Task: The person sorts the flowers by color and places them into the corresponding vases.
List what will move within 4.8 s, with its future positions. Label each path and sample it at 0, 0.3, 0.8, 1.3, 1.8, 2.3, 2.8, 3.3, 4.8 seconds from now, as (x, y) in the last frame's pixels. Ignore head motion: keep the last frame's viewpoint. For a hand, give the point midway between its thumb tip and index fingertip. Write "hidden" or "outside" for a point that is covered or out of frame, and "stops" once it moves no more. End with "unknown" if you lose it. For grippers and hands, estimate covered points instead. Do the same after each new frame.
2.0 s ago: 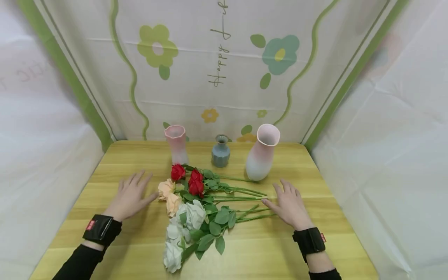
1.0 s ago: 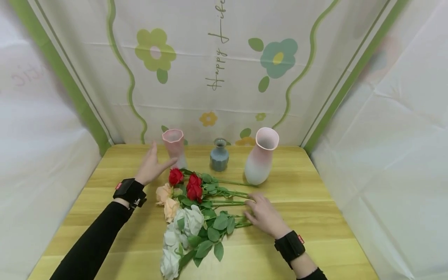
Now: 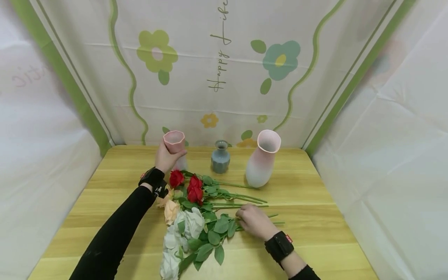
white rose: (211, 220) (211, 220) (211, 220) (216, 218) (223, 199) (229, 185) (235, 181) (239, 181) (263, 153)
right hand: (237, 221) (235, 222) (234, 219) (239, 216) (244, 203) (248, 191) (250, 188) (251, 188) (245, 147)

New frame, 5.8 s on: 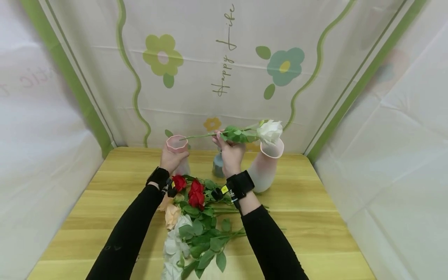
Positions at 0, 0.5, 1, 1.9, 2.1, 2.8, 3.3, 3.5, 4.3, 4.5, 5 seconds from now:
white rose: (242, 135) (223, 133) (208, 128) (184, 130) stops
right hand: (217, 132) (203, 134) (194, 134) (192, 141) (197, 148) (206, 179) (219, 207) (224, 219) (232, 238) (232, 238) (227, 238)

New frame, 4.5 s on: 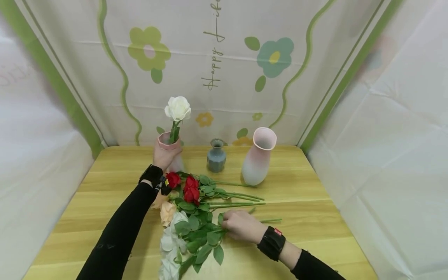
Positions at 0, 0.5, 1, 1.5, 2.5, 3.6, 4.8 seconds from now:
white rose: (195, 250) (196, 251) (195, 248) (197, 238) (202, 221) (207, 194) (243, 159)
right hand: (228, 232) (223, 233) (224, 232) (226, 228) (233, 211) (236, 201) (240, 180)

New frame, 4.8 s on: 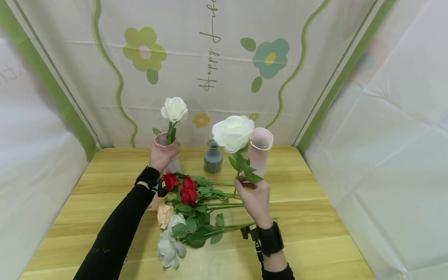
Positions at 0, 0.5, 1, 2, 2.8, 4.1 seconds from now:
white rose: (240, 159) (252, 152) (263, 145) hidden (234, 120) (217, 110)

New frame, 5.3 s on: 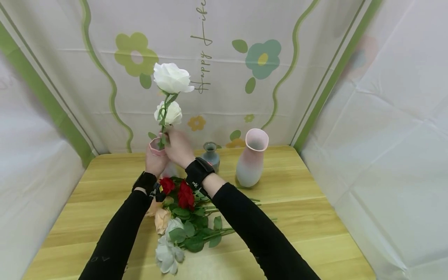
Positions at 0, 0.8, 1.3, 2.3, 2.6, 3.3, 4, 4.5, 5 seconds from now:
white rose: hidden (153, 118) (142, 134) stops

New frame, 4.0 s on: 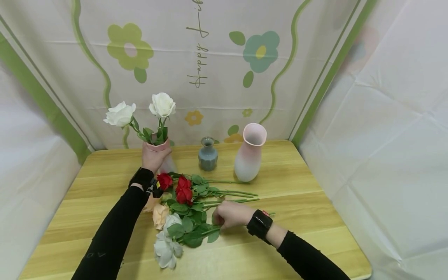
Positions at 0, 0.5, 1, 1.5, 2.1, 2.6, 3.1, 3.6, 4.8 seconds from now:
white rose: (194, 236) (194, 240) (194, 243) (194, 240) (195, 228) (194, 220) (196, 210) (199, 197) (203, 164)
right hand: (220, 230) (225, 229) (226, 226) (225, 222) (226, 217) (228, 211) (227, 204) (230, 195) (223, 179)

